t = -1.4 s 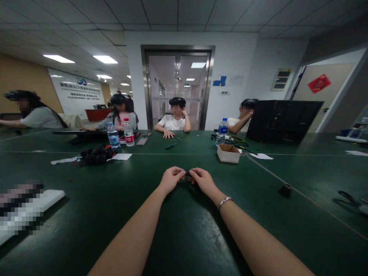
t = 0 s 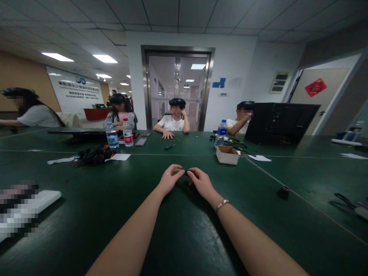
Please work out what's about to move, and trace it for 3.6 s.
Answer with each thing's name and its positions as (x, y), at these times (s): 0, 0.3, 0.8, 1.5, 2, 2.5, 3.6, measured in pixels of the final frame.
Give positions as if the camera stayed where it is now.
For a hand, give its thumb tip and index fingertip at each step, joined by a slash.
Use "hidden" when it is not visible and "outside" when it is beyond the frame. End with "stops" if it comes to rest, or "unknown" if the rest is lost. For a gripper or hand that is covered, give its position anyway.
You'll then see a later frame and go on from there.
left hand: (184, 172)/(182, 170) (182, 171)/(181, 171) (183, 171)/(182, 172) (183, 172)/(183, 174) (184, 172)/(183, 173) (184, 174)/(183, 172) (181, 167)/(179, 180)
right hand: (188, 172)/(187, 173) (188, 172)/(186, 172) (188, 172)/(187, 173) (188, 173)/(186, 173) (188, 173)/(186, 173) (188, 172)/(186, 173) (186, 180)/(186, 174)

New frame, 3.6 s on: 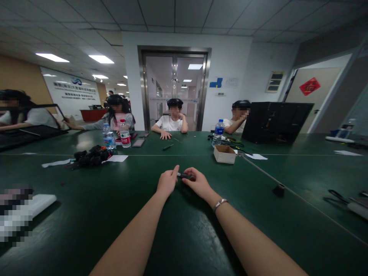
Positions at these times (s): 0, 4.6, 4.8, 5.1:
small black plastic part: (186, 176) hidden (56, 192) (60, 193)
small black plastic part: (279, 190) (234, 180) (234, 180) (223, 182)
right hand: (184, 179)/(184, 174) (230, 182)/(228, 178) (229, 181)/(227, 179) (219, 183)/(215, 179)

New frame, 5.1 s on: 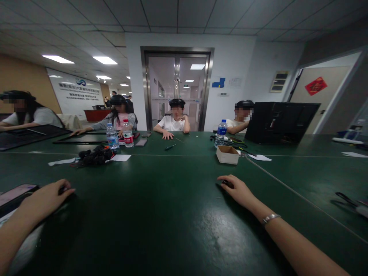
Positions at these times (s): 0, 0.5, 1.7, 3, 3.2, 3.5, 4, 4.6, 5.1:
small black plastic part: (227, 183) (186, 180) (187, 177) (183, 178) (184, 179) (183, 178) (182, 179) (184, 177) (182, 175)
left hand: (71, 188)/(69, 191) (76, 181)/(73, 180) (176, 179)/(176, 175) (179, 177)/(178, 177) (179, 178)/(177, 176) (178, 178)/(177, 176) (179, 175)/(177, 178) (181, 172)/(178, 176) (180, 175)/(178, 173)
right hand: (222, 185)/(218, 181) (182, 186)/(180, 179) (187, 180)/(183, 176) (181, 182)/(180, 178) (180, 181)/(178, 177) (179, 180)/(177, 176) (180, 181)/(178, 177) (181, 179)/(180, 174) (182, 178)/(182, 172)

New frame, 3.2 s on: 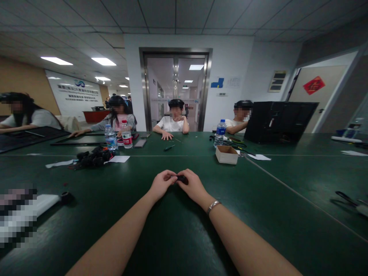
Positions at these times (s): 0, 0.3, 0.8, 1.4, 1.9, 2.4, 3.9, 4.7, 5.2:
left hand: (177, 179)/(176, 177) (177, 179)/(176, 176) (178, 176)/(176, 179) (180, 172)/(177, 177) (179, 175)/(177, 173) (178, 174)/(176, 173) (177, 172)/(176, 172) (176, 171)/(176, 174) (179, 174)/(177, 175)
right hand: (178, 182)/(177, 178) (178, 180)/(176, 177) (179, 182)/(177, 178) (179, 180)/(179, 175) (180, 179)/(181, 172) (180, 175)/(181, 173) (182, 170)/(184, 178) stops

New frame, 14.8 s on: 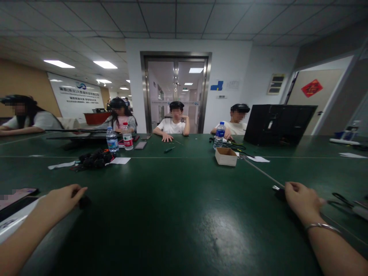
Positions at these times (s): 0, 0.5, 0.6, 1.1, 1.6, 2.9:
small black plastic part: hidden (172, 184) (184, 180) (188, 181) (188, 179) (187, 175)
right hand: (288, 182)/(287, 185) (184, 190)/(188, 180) (179, 188)/(182, 180) (182, 183)/(183, 180) (185, 182)/(184, 180) (185, 177)/(185, 172)

